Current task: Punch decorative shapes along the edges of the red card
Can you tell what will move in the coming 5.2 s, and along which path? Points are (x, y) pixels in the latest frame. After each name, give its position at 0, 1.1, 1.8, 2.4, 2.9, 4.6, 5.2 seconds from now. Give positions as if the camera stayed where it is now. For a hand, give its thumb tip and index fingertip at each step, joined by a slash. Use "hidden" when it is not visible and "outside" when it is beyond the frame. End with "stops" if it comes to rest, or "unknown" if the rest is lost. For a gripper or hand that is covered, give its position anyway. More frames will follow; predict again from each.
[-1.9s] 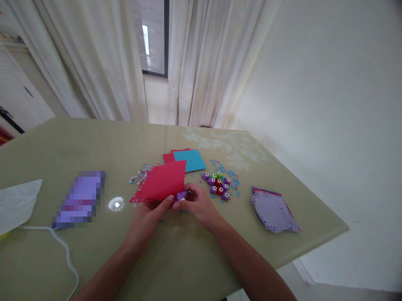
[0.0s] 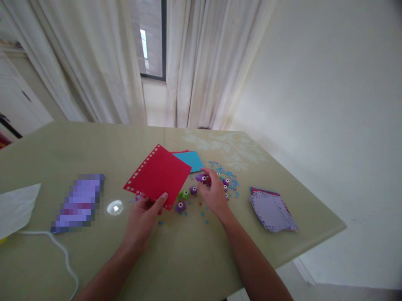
red card: (158, 176) (156, 178) (164, 188) (162, 188) (159, 188) hidden (147, 187)
purple craft punch: (201, 178) (184, 194) (186, 190) (183, 195) (191, 182) (185, 190) (185, 190)
purple craft punch: (210, 182) (210, 182) (210, 182) (210, 182) hidden (200, 183) (186, 189)
left hand: (169, 194)/(164, 202) (173, 198)/(170, 198) (176, 197)/(172, 200) (177, 198)/(174, 197) (171, 196)/(170, 195) unknown
right hand: (199, 183)/(199, 172) (179, 196)/(181, 189) (182, 190)/(183, 187) (177, 194)/(178, 195) (188, 186)/(188, 180) (197, 187)/(195, 179) (180, 195)/(185, 187)

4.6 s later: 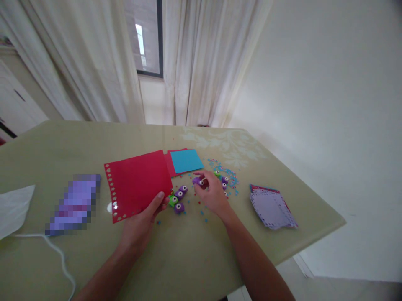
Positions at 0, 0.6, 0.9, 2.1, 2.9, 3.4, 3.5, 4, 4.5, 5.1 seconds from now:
red card: hidden (144, 187) (148, 190) (149, 183) (145, 181) (149, 182) (150, 182) (150, 183) (156, 191) (155, 189)
purple craft punch: (199, 181) (184, 188) (183, 191) (197, 179) (190, 188) stops
purple craft punch: (211, 188) (211, 188) (211, 188) hidden (212, 189) (185, 190) (183, 191) (182, 193) (184, 192) (181, 196)
right hand: (196, 185)/(193, 177) (178, 194)/(184, 186) (177, 197)/(182, 190) (193, 183)/(192, 175) (213, 192)/(210, 188) (181, 197)/(185, 183) (176, 199)/(180, 185) (174, 203)/(180, 188) (177, 199)/(180, 188) (177, 199)/(177, 191)

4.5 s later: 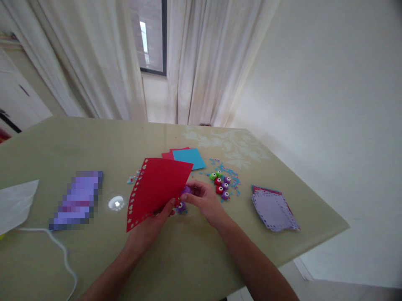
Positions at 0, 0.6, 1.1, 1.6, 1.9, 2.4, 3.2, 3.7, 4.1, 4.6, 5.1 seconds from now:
red card: (158, 189) (157, 188) (157, 188) (155, 189) (149, 189) (148, 188) (151, 186) (149, 186) (150, 186) (156, 188) (157, 189)
purple craft punch: (186, 191) (183, 195) (183, 195) (183, 195) (200, 179) (196, 186) stops
green craft punch: (213, 176) (213, 176) (213, 176) (213, 176) (212, 176) (211, 176) (196, 179) (182, 190) (182, 190) (182, 193) (182, 194)
left hand: (174, 200)/(170, 203) (177, 199)/(172, 201) (178, 200)/(173, 203) (177, 200)/(173, 201) (172, 197)/(167, 207) (169, 197)/(165, 213) (172, 196)/(166, 207) (170, 196)/(162, 211) (170, 197)/(163, 210) (174, 198)/(167, 209) (175, 200)/(168, 210)
right hand: (180, 198)/(182, 188) (179, 198)/(179, 190) (176, 200)/(176, 196) (175, 200)/(176, 196) (196, 184)/(195, 174) (210, 180)/(206, 172) (193, 183)/(193, 173) (177, 199)/(181, 185) (176, 199)/(181, 186) (177, 202)/(184, 186) (176, 200)/(178, 191)

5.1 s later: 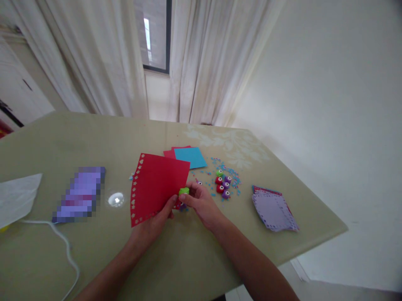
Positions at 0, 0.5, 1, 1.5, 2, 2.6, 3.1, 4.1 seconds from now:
red card: (158, 186) (152, 184) (152, 181) (149, 180) (154, 181) (159, 184) (162, 187) (162, 188)
green craft punch: (184, 191) (191, 182) (200, 182) (194, 181) stops
red craft punch: (219, 181) (219, 181) (218, 180) (217, 180) (196, 181) (188, 190) (190, 188) (186, 190)
left hand: (176, 197)/(170, 207) (172, 193)/(166, 209) (172, 193)/(164, 209) (170, 192)/(162, 206) (172, 194)/(165, 205) (173, 198)/(168, 203) (174, 199)/(170, 199) (178, 198)/(173, 196)
right hand: (178, 198)/(179, 188) (187, 187)/(191, 177) (201, 188)/(195, 179) (216, 180)/(214, 175) (190, 184)/(192, 180) (178, 196)/(187, 186) (182, 198)/(185, 184) (181, 194)/(183, 187)

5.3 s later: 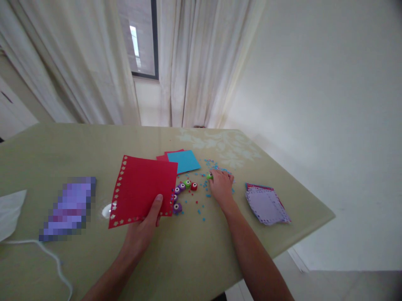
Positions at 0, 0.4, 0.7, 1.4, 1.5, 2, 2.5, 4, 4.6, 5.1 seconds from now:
red card: (144, 189) (149, 189) (148, 189) (150, 191) (150, 191) (157, 192) (158, 192) (150, 190) stops
green craft punch: (210, 176) (202, 171) (183, 184) (181, 188) (181, 188) (181, 188) (182, 190) (199, 185) (193, 183) (193, 183)
purple craft punch: (221, 178) (221, 178) (221, 178) (221, 178) (221, 178) (221, 178) (221, 178) (221, 178) (221, 177) (184, 182)
left hand: (162, 195)/(155, 212) (166, 197)/(158, 211) (165, 197)/(157, 212) (166, 198)/(158, 212) (166, 198)/(159, 211) (170, 203)/(164, 207) (170, 202)/(165, 206) (165, 197)/(157, 211) (166, 198)/(158, 213) (165, 197)/(158, 209)
right hand: (212, 178)/(209, 173) (201, 172)/(202, 171) (181, 189)/(189, 183) (177, 197)/(186, 187) (177, 197)/(186, 187) (181, 190)/(185, 185) (180, 191)/(178, 186) (198, 188)/(194, 178) (219, 180)/(218, 177) (183, 188)/(184, 178)

